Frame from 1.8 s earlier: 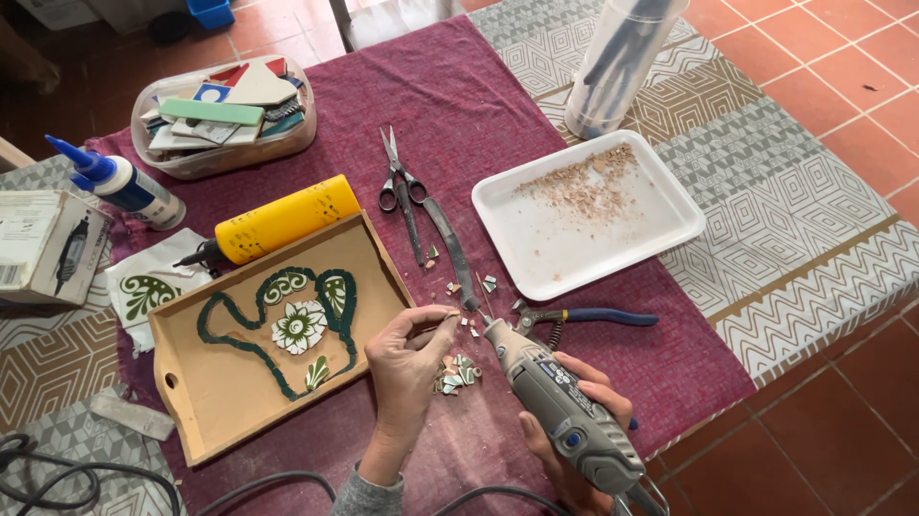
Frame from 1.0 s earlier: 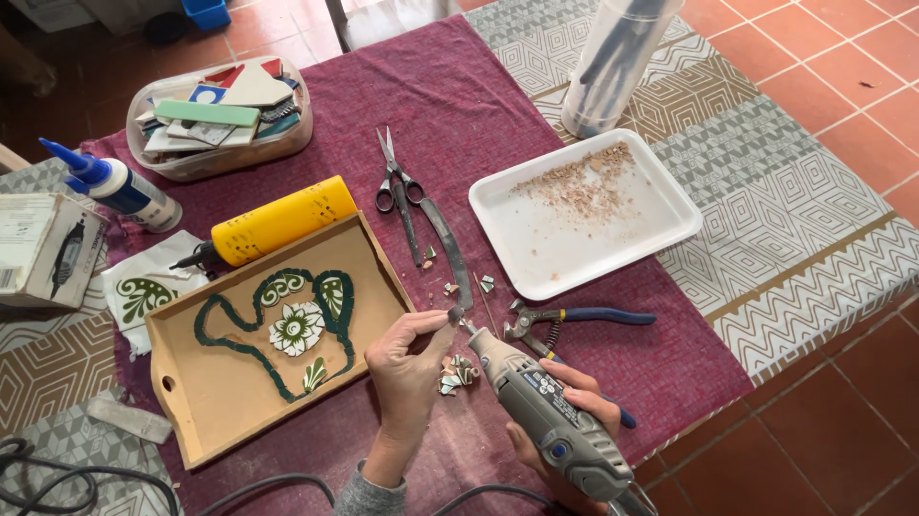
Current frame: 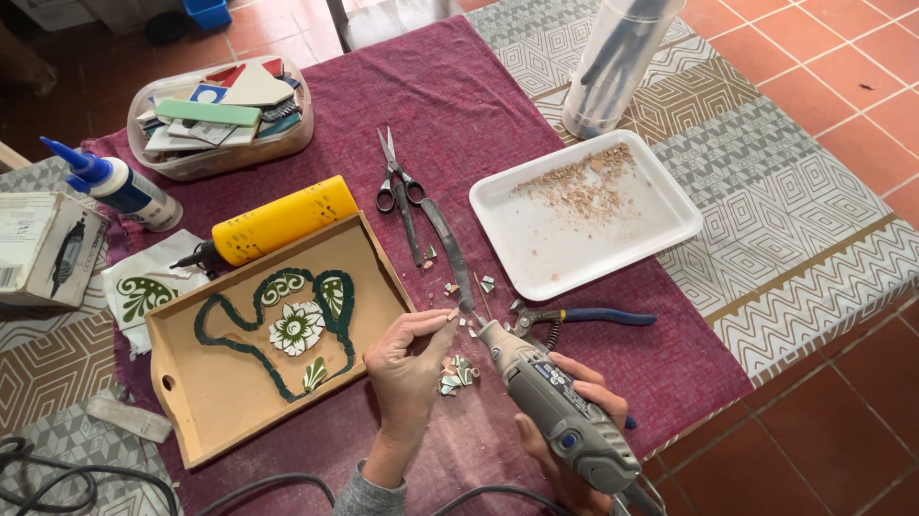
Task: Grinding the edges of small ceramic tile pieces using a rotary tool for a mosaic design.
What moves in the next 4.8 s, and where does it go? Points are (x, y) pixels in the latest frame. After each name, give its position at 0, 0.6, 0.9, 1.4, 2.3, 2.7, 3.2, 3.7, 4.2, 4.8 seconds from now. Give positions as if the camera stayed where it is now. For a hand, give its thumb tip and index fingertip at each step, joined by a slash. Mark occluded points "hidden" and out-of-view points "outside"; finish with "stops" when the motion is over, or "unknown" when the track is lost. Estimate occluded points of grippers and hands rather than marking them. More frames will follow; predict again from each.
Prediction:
left hand: (456, 326)/(451, 319) (455, 326)/(452, 319) (455, 328)/(452, 319) (456, 325)/(451, 319) (454, 331)/(427, 295) (453, 327)/(446, 314) (458, 331)/(451, 318) (459, 332)/(456, 317) (457, 329)/(454, 316) (454, 327)/(446, 312)

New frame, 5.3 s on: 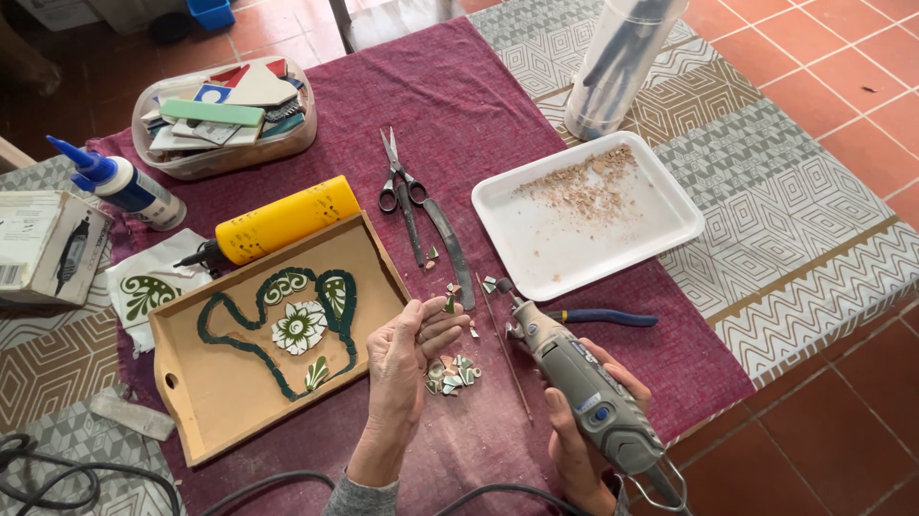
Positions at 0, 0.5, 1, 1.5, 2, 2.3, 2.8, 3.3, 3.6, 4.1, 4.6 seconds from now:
gray rotary tool: (589, 388) (595, 390) (598, 389) (578, 399) (545, 420) (539, 424) (537, 427) (535, 427) (539, 427) (530, 428) (538, 422)
small green and white tile piece: (448, 304) (430, 337) (414, 367) hidden hidden hidden hidden hidden hidden hidden hidden
small green and white tile piece: (488, 287) (488, 287) (479, 297) (471, 308) (457, 320) (455, 326) (446, 329) stops
left hand: (415, 304)/(442, 299) (475, 371)/(471, 376) (468, 282)/(476, 284) (466, 320)/(461, 302) (452, 330)/(447, 315) (459, 335)/(428, 318) (450, 335)/(409, 307) (446, 334)/(406, 306) (442, 335)/(402, 303) stops
right hand: (552, 397)/(608, 368) (561, 397)/(621, 374) (559, 395)/(618, 370) (535, 409)/(601, 381) (502, 429)/(570, 400) (501, 431)/(566, 401) (500, 435)/(561, 403) (498, 435)/(558, 404) (501, 435)/(561, 403) (494, 439)/(551, 404) (500, 431)/(561, 402)

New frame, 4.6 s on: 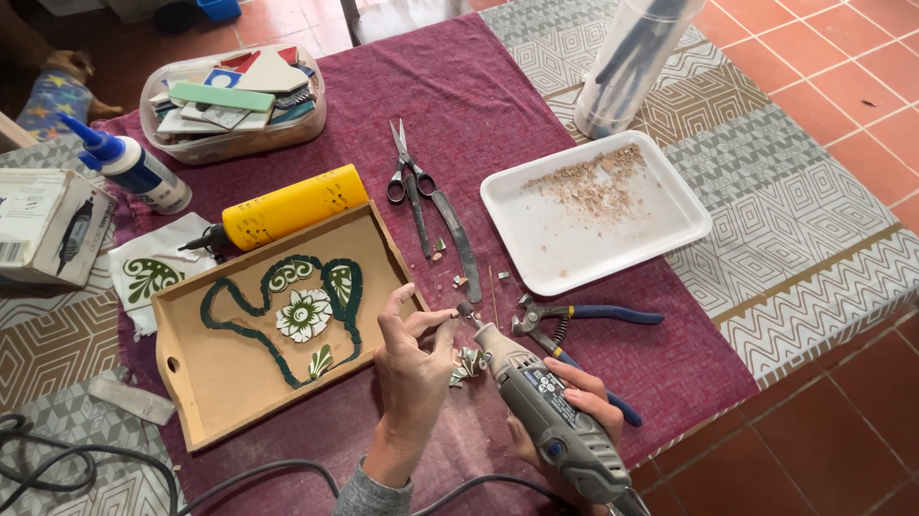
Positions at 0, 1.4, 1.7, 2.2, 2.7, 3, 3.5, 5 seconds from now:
left hand: (454, 323)/(410, 287) (457, 324)/(421, 299) (458, 324)/(428, 299) (462, 323)/(450, 298) (464, 321)/(460, 306) (464, 326)/(437, 309) (463, 324)/(432, 310) (460, 323)/(433, 318)

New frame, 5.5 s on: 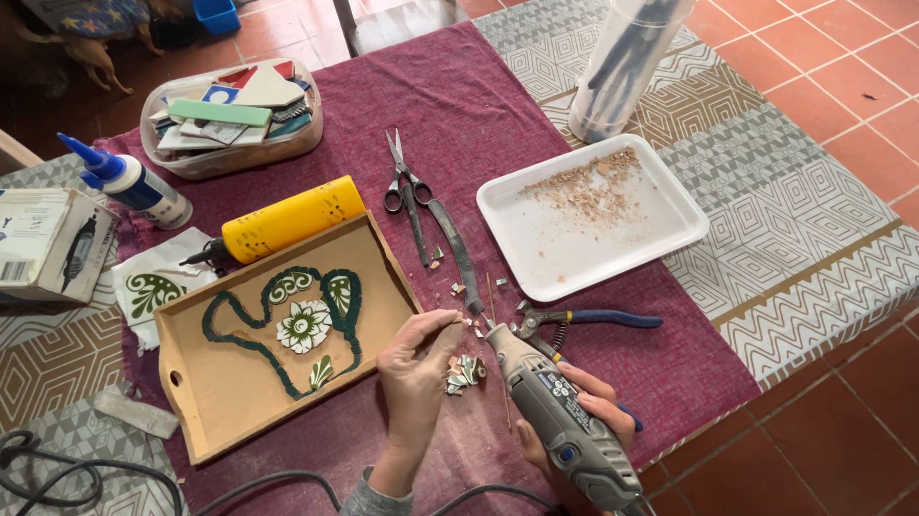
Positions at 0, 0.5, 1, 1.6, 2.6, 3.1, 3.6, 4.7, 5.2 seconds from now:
gray rotary tool: (563, 420) (560, 422) (552, 422) (550, 429) (547, 431) (554, 429) (549, 425) (554, 425) (550, 433)
left hand: (459, 331)/(457, 314) (462, 329)/(457, 315) (460, 331)/(428, 316) (460, 332)/(426, 317) (458, 333)/(426, 323) stops
right hand: (517, 429)/(584, 398) (516, 431)/(585, 400) (509, 432)/(577, 399) (509, 440)/(575, 405) (505, 442)/(576, 412) (510, 436)/(579, 405) (510, 433)/(575, 405) (511, 435)/(579, 402) (508, 447)/(577, 411)

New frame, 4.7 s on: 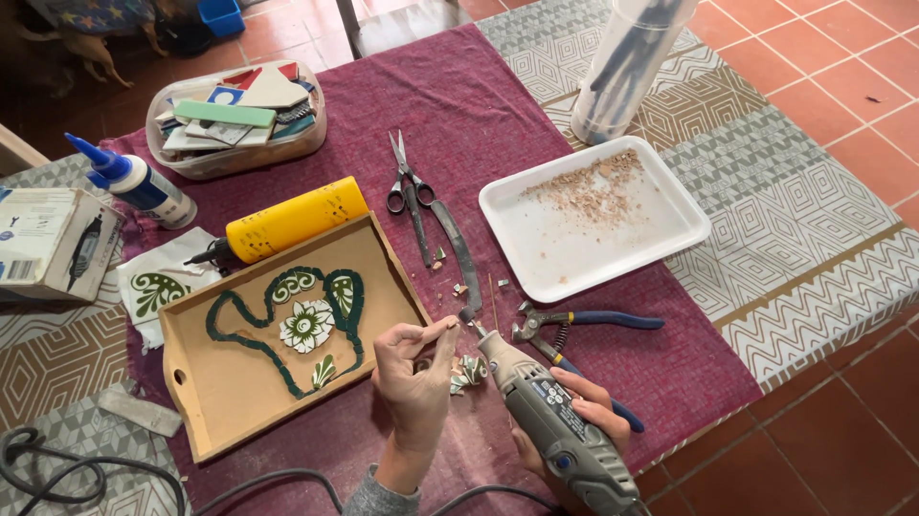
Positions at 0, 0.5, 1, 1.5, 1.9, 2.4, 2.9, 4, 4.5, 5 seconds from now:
left hand: (456, 333)/(421, 331) (452, 334)/(424, 328) (457, 334)/(425, 326) (455, 333)/(426, 329) (461, 335)/(443, 308) (456, 330)/(451, 317) (461, 332)/(459, 320) (457, 335)/(420, 323) stops

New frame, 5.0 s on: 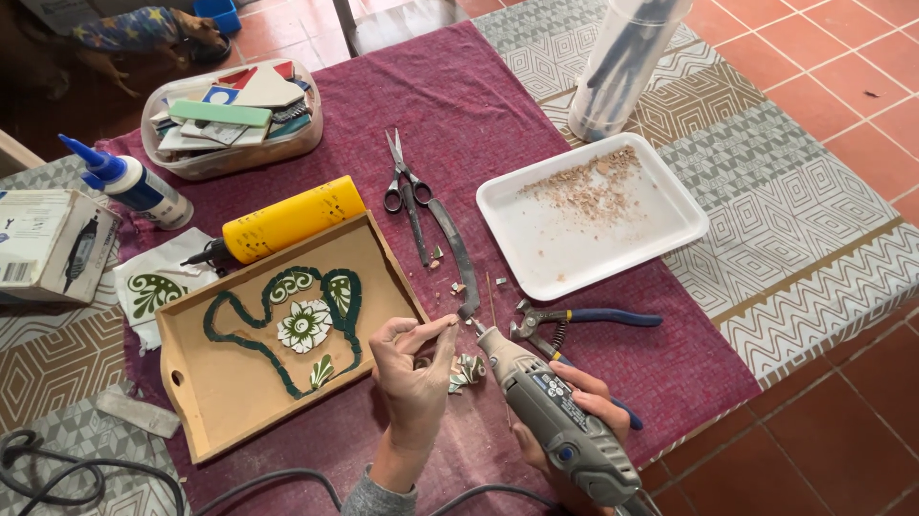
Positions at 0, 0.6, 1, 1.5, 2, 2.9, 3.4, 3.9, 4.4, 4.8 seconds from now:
left hand: (456, 333)/(415, 324) (453, 333)/(413, 325) (452, 340)/(413, 328) (453, 333)/(412, 327) (454, 333)/(413, 328) (455, 335)/(415, 330) (456, 333)/(422, 306) (456, 330)/(452, 313) (455, 334)/(423, 315) (456, 333)/(421, 314)

